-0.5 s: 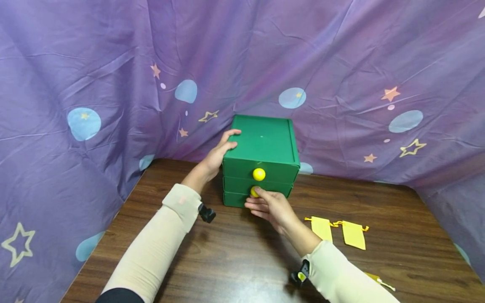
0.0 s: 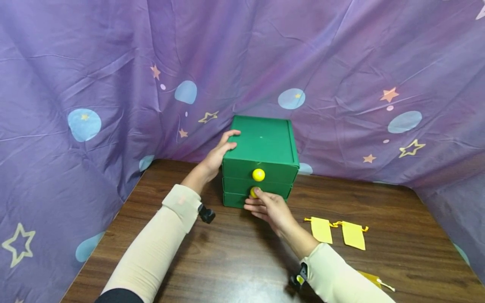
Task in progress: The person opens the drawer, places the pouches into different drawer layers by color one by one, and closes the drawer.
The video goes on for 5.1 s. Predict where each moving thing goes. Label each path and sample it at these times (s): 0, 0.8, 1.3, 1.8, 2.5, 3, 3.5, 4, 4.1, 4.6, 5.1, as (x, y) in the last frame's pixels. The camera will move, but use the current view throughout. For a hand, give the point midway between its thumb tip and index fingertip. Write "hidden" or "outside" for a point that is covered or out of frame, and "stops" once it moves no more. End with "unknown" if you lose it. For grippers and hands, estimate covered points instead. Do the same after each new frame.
green drawer with yellow knob: (257, 185) (256, 185) (256, 187) (256, 189) (257, 191) (257, 193) (257, 195) (257, 196) stops
right hand: (258, 192) (258, 191) (259, 192) (259, 194) (259, 197) (258, 200) (259, 203) (258, 206) (258, 207) (258, 210) (257, 214)

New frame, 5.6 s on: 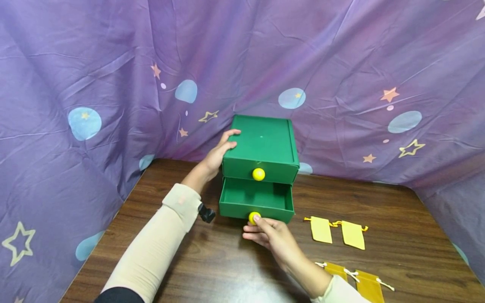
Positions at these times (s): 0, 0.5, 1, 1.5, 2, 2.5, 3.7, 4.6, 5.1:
green drawer with yellow knob: (256, 200) (256, 202) (256, 205) (256, 208) (256, 210) stops
right hand: (258, 216) (257, 220) (256, 226) (256, 230) (256, 236) (256, 242) (265, 244) (279, 248) (286, 248)

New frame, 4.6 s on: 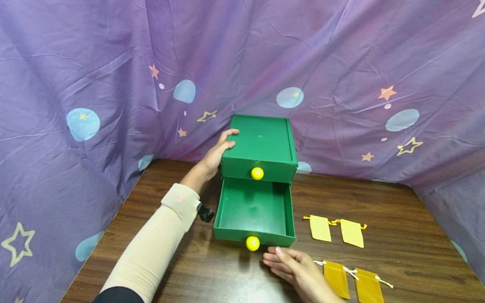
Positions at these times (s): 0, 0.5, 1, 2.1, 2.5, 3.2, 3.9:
right hand: (278, 247) (286, 246) (294, 245) (322, 234) (331, 231) (343, 227) (337, 224)

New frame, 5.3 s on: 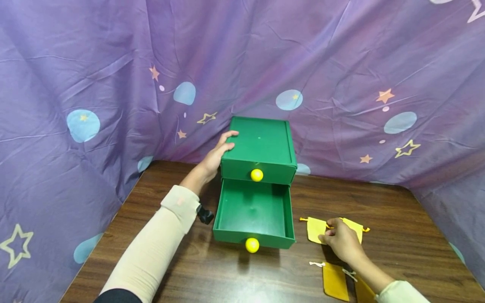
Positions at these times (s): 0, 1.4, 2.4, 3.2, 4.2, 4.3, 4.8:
small yellow drawstring pouch: (317, 231) (321, 229) (317, 226) (314, 224) (305, 217) (304, 215) (295, 212)
right hand: (328, 229) (332, 225) (328, 223) (324, 220) (317, 214) (316, 213) (306, 209)

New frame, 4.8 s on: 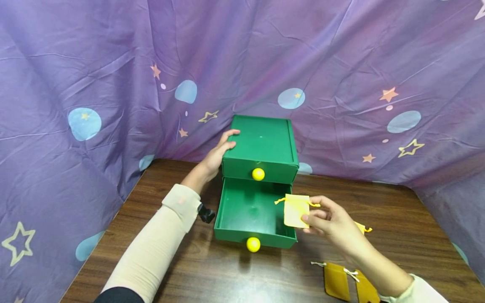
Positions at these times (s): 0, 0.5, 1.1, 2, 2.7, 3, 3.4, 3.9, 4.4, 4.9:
small yellow drawstring pouch: (296, 211) (288, 209) (277, 206) (257, 203) (243, 205) (241, 206) (240, 212) stops
right hand: (308, 209) (302, 207) (292, 205) (273, 202) (259, 203) (256, 204) (255, 208) (254, 207) (253, 205) (254, 203)

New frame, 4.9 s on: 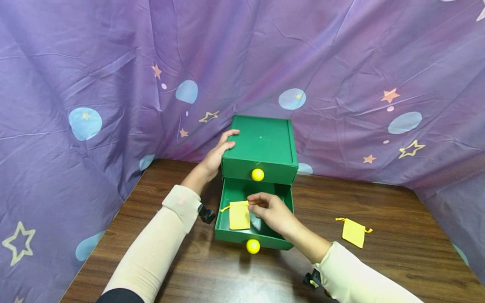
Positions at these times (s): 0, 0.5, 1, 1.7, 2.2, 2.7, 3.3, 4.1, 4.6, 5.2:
right hand: (255, 203) (256, 198) (258, 196) (265, 197) (273, 197) (285, 197) (298, 198) (313, 202) (321, 206) (334, 210)

